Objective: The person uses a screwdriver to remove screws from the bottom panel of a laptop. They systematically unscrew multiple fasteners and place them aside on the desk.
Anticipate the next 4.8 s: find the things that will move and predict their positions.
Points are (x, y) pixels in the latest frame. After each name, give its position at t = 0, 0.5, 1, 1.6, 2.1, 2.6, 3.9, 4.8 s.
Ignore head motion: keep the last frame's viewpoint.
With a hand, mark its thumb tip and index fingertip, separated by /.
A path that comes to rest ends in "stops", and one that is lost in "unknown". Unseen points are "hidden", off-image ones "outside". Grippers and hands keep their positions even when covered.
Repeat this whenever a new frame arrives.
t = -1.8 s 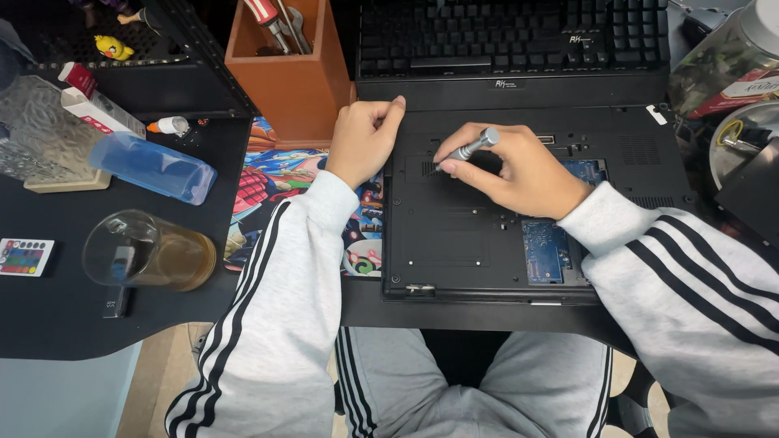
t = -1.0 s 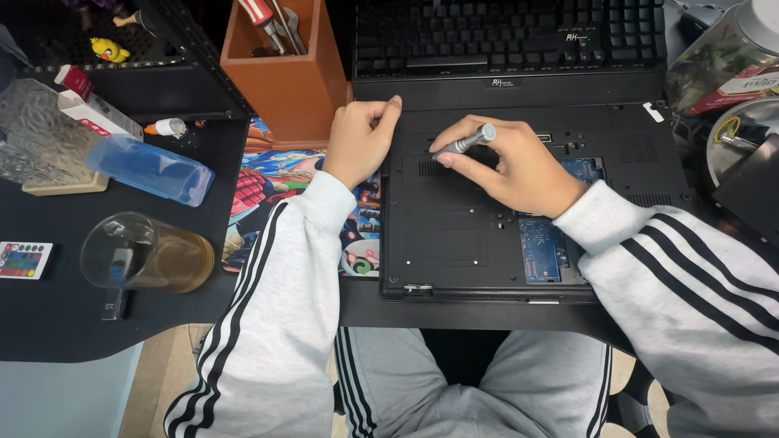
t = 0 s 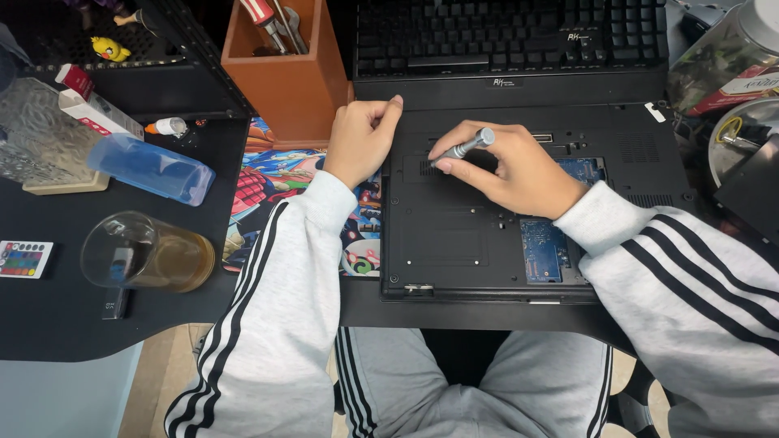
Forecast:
silver precision screwdriver: (461, 148) (464, 145) (464, 132) (414, 135) (410, 141) (405, 147) (442, 105) (428, 119)
left hand: (393, 97)/(397, 138) (394, 97)/(396, 139) (395, 100)/(393, 139) (387, 91)/(378, 145) (389, 97)/(375, 140) (386, 98)/(376, 139) (373, 84)/(371, 138) (405, 98)/(384, 148)
right hand: (443, 161)/(427, 156) (444, 159)/(428, 152) (443, 147)/(427, 136) (401, 149)/(396, 148) (392, 162)/(397, 158) (391, 169)/(390, 161) (424, 111)/(432, 126) (419, 133)/(421, 134)

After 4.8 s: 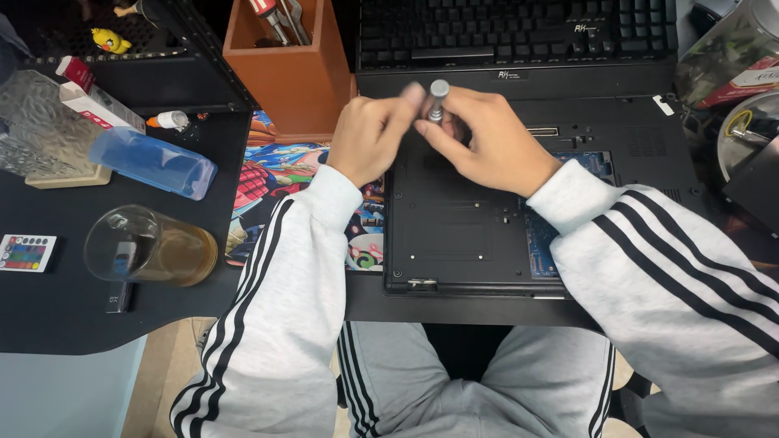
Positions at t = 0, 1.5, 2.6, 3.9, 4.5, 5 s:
silver precision screwdriver: (436, 111) (434, 112) (416, 72) (417, 75) (413, 79) (412, 80)
left hand: (413, 90)/(391, 141) (378, 73)/(379, 131) (367, 70)/(373, 129) (374, 71)/(377, 130) (419, 90)/(404, 126) (405, 78)/(385, 127)
right hand: (427, 125)/(429, 127) (419, 129)/(429, 129) (400, 82)/(404, 89) (398, 87)/(405, 92) (404, 89)/(403, 94) (403, 93)/(416, 101)

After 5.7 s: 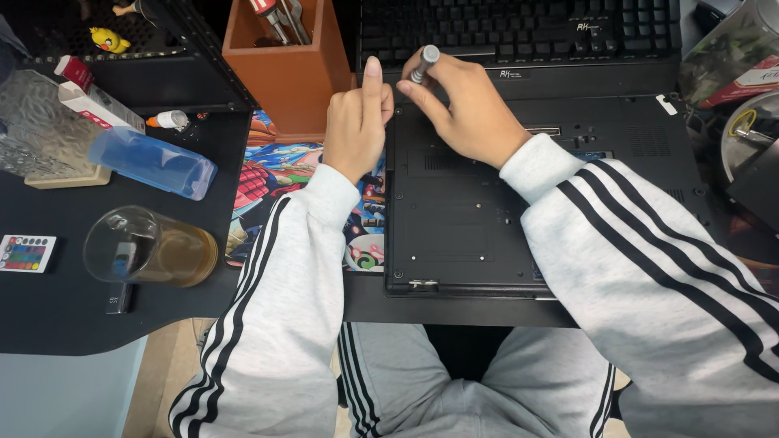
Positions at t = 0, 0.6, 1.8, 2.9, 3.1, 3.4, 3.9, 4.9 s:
silver precision screwdriver: (419, 74) (418, 77) (464, 95) (460, 100) (462, 98) (462, 98) (483, 91) (478, 95)
left hand: (375, 69)/(378, 131) (376, 70)/(379, 131) (389, 75)/(381, 137) stops
right hand: (401, 85)/(406, 87) (400, 89)/(403, 91) (445, 106)/(450, 112) (442, 110)/(449, 117) (443, 108)/(450, 115) (444, 109)/(450, 116) (463, 99)/(471, 110) (458, 105)/(468, 114)

